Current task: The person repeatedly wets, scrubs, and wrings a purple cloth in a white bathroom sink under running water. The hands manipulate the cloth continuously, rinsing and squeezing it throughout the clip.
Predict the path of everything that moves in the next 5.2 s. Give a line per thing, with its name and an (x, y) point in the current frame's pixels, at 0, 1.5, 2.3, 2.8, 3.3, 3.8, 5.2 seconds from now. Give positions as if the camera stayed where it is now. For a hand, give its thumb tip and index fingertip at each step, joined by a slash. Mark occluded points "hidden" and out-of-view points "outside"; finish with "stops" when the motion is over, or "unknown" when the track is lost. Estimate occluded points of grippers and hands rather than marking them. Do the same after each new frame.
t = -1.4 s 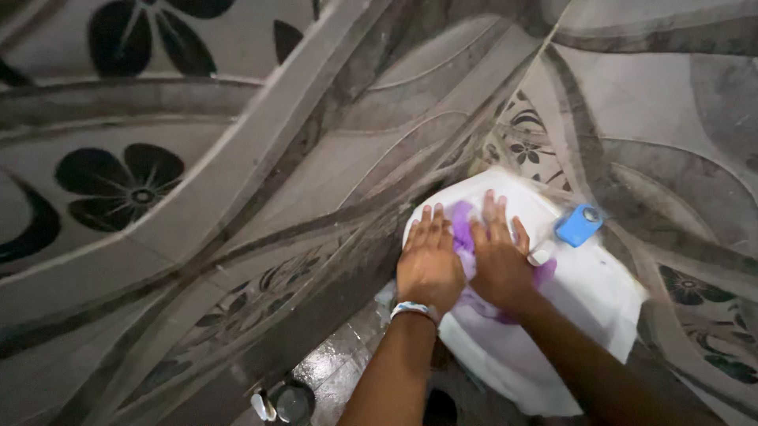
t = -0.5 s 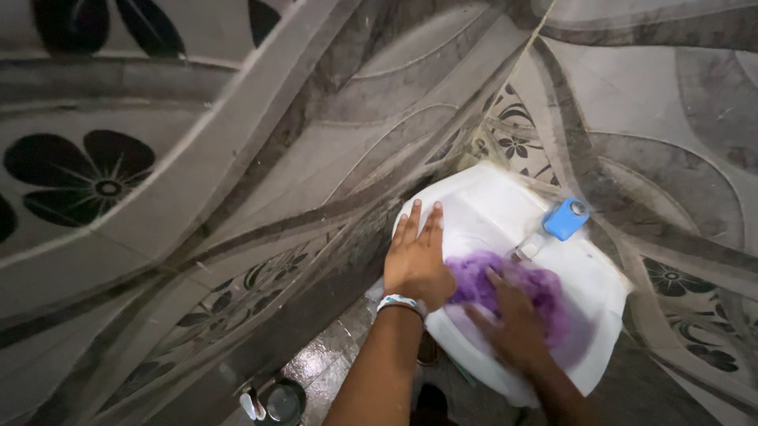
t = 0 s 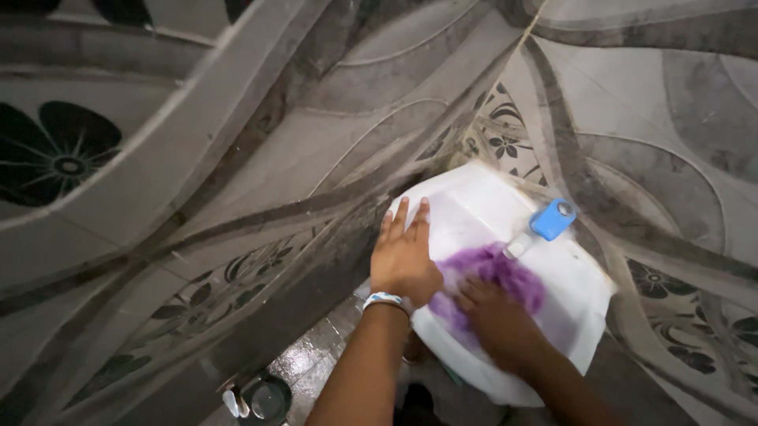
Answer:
purple cloth: (488, 286) (450, 247) (453, 240) (458, 242) (456, 239) (455, 255) (460, 243)
left hand: (425, 264)/(418, 197) (427, 262)/(417, 211) (432, 244)/(420, 212) (425, 253)/(423, 222) (422, 249)/(421, 224) (422, 244)/(421, 226) (433, 249)/(427, 214)
right hand: (474, 315)/(449, 288) (436, 293)/(446, 243) (452, 303)/(444, 248) (458, 274)/(466, 220) (455, 284)/(465, 229) (455, 313)/(469, 241) (429, 285)/(430, 234)

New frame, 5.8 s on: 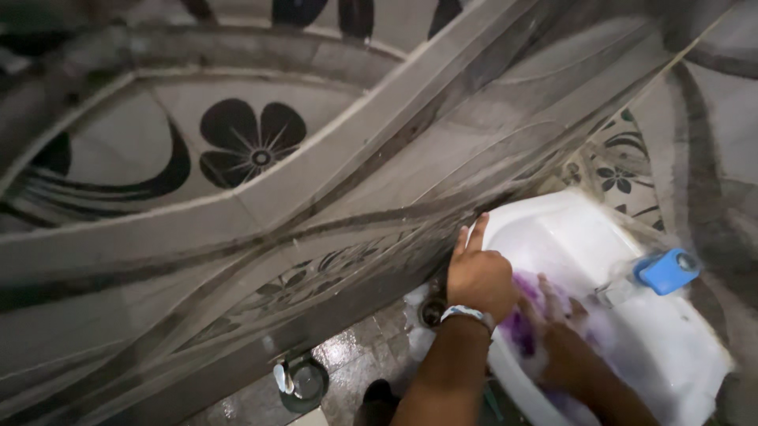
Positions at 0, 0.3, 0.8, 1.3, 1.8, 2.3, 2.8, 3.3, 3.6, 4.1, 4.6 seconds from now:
purple cloth: (542, 317) (533, 317) (532, 322) (553, 350) (553, 320) (588, 359) (551, 300) (594, 378) (567, 346) (573, 360) (538, 315)
left hand: (506, 283)/(496, 284) (505, 270)/(499, 267) (508, 269)/(499, 265) (498, 275)/(503, 277) (500, 270)/(494, 257) (525, 310)/(499, 251) (508, 297)/(501, 233) (497, 284)/(496, 230) (501, 279)/(496, 228) (496, 283)/(495, 227) (505, 279)/(496, 229)
right hand: (511, 354)/(513, 289) (504, 337)/(517, 329) (501, 333)/(514, 324) (520, 384)/(511, 324) (501, 327)/(497, 277) (539, 383)/(527, 327) (507, 276)/(513, 233) (559, 405)/(547, 350) (512, 352)/(530, 298) (551, 394)/(547, 334) (509, 296)/(541, 266)

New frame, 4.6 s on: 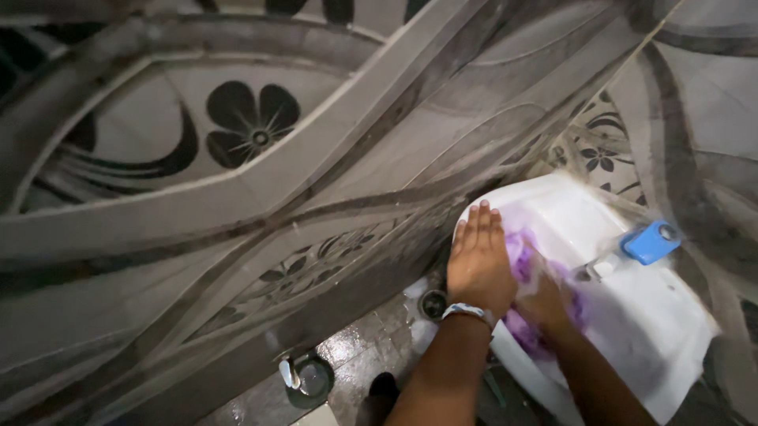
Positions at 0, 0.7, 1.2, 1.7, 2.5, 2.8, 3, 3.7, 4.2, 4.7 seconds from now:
purple cloth: (539, 293) (545, 293) (524, 279) (521, 282) (521, 285) (520, 285) (514, 286) (563, 340) (542, 303) (574, 368)
left hand: (503, 259)/(492, 212) (506, 258)/(493, 213) (495, 265)/(490, 216) (493, 267)/(489, 223) (490, 294)/(486, 252) (491, 299)/(486, 252) (487, 297)/(486, 253) (488, 305)/(490, 267) (517, 339)/(537, 266) (556, 407)/(553, 352)
right hand: (509, 277)/(539, 247) (537, 347)/(546, 285) (488, 312)/(505, 263) (487, 325)/(511, 279) (496, 331)/(517, 286) (495, 333)/(517, 288) (496, 325)/(519, 270) (581, 389)/(544, 360) (531, 345)/(542, 277) (569, 409)/(563, 343)

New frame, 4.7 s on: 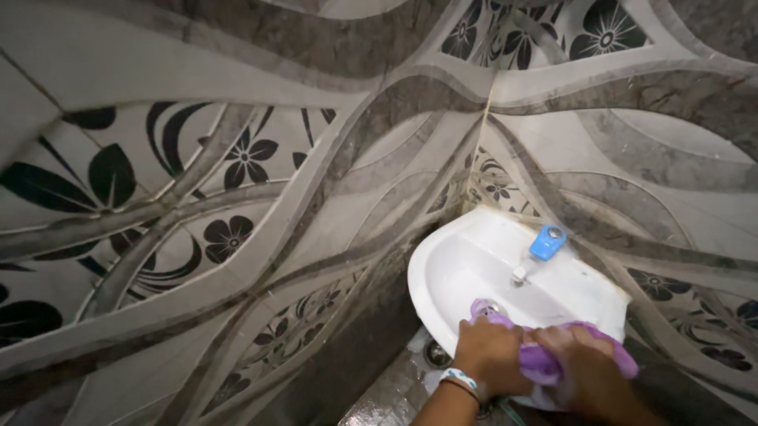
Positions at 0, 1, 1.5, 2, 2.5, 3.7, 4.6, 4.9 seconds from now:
purple cloth: (540, 353) (510, 327) (490, 312) (507, 321) (489, 307) (494, 322) (490, 310) (489, 304)
left hand: (529, 388)/(517, 345) (498, 358)/(488, 313) (502, 349)/(482, 300) (502, 356)/(483, 305) (497, 353)/(482, 303) (488, 359)/(467, 313) (489, 360)/(480, 324) (494, 358)/(478, 314)
right hand: (554, 393)/(531, 337) (509, 361)/(504, 331) (498, 341)/(481, 307) (513, 361)/(492, 312) (486, 345)/(479, 307) (488, 358)/(472, 304) (495, 351)/(476, 316) (484, 340)/(474, 305)

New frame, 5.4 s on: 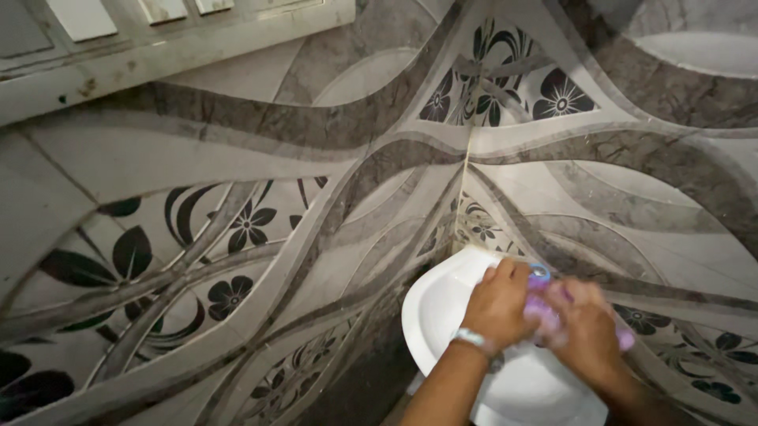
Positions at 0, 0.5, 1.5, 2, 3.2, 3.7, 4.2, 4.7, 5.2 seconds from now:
purple cloth: (545, 312) (521, 267) (524, 288) (530, 273) (524, 276) (526, 281) (521, 270) (507, 275) (514, 267)
left hand: (534, 320)/(527, 277) (502, 308)/(504, 258) (516, 309)/(529, 281) (532, 282)/(535, 274) (539, 284)/(540, 274) (536, 293)/(542, 279) (532, 257)/(532, 250) (535, 272)/(535, 266) (545, 294)/(544, 292)
right hand: (545, 322)/(540, 291) (510, 297)/(509, 276) (533, 322)/(531, 299) (543, 298)/(544, 288) (534, 291)/(541, 276) (548, 300)/(548, 272) (541, 270)/(544, 266) (550, 281)/(546, 277) (544, 295)/(546, 281)

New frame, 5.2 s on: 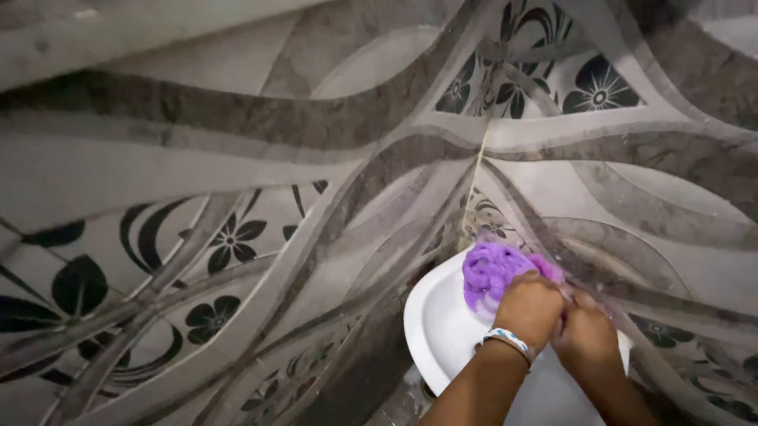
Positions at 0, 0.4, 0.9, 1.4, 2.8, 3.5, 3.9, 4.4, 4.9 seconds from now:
purple cloth: (521, 282) (520, 294) (522, 292) (518, 290) (519, 288) (510, 298) (520, 325) (511, 357) (489, 374)
left hand: (555, 314)/(553, 311) (548, 292)/(546, 292) (541, 289)/(538, 290) (542, 311)/(538, 309) (545, 289)/(542, 290) (528, 323)/(529, 312) (538, 338)/(530, 322) (532, 292)/(509, 297) (507, 369)/(494, 358)
right hand: (553, 314)/(555, 299) (546, 296)/(557, 289) (545, 294)/(549, 291) (549, 310)/(547, 302) (552, 286)/(552, 279) (552, 320)/(547, 303) (584, 318)/(581, 310) (548, 325)/(541, 330) (515, 384)/(511, 378)

